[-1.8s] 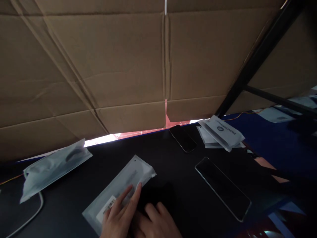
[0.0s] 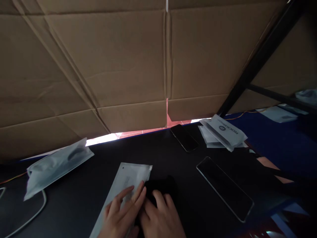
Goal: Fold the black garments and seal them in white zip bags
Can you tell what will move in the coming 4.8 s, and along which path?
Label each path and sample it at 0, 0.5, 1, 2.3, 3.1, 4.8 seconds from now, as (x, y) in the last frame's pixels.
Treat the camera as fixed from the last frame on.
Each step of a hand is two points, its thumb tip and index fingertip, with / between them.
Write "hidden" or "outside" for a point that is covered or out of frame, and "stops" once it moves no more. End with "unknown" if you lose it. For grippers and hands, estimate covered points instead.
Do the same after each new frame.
white zip bag: hidden (125, 200) (127, 200) (124, 207) (121, 209) hidden
small folded black garment: (160, 194) (159, 188) (156, 196) (157, 196) (152, 211) hidden
right hand: (137, 209)/(136, 208) (126, 224)/(126, 208) (142, 237)/(140, 219) (132, 213)/(132, 201) (142, 235)/(142, 206) unknown

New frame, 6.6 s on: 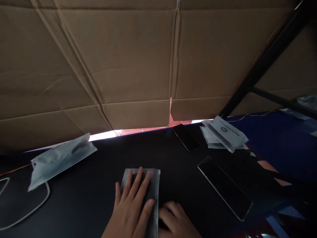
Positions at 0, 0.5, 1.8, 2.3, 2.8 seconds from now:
white zip bag: (140, 204) (140, 204) (133, 196) (104, 196) (68, 196)
left hand: (144, 202)/(149, 178) (146, 190)/(151, 169) (148, 215)/(147, 185) unknown
right hand: (152, 226)/(150, 223) (172, 209)/(155, 195) (172, 199)/(167, 177) (169, 199)/(167, 177) (172, 199)/(167, 177)

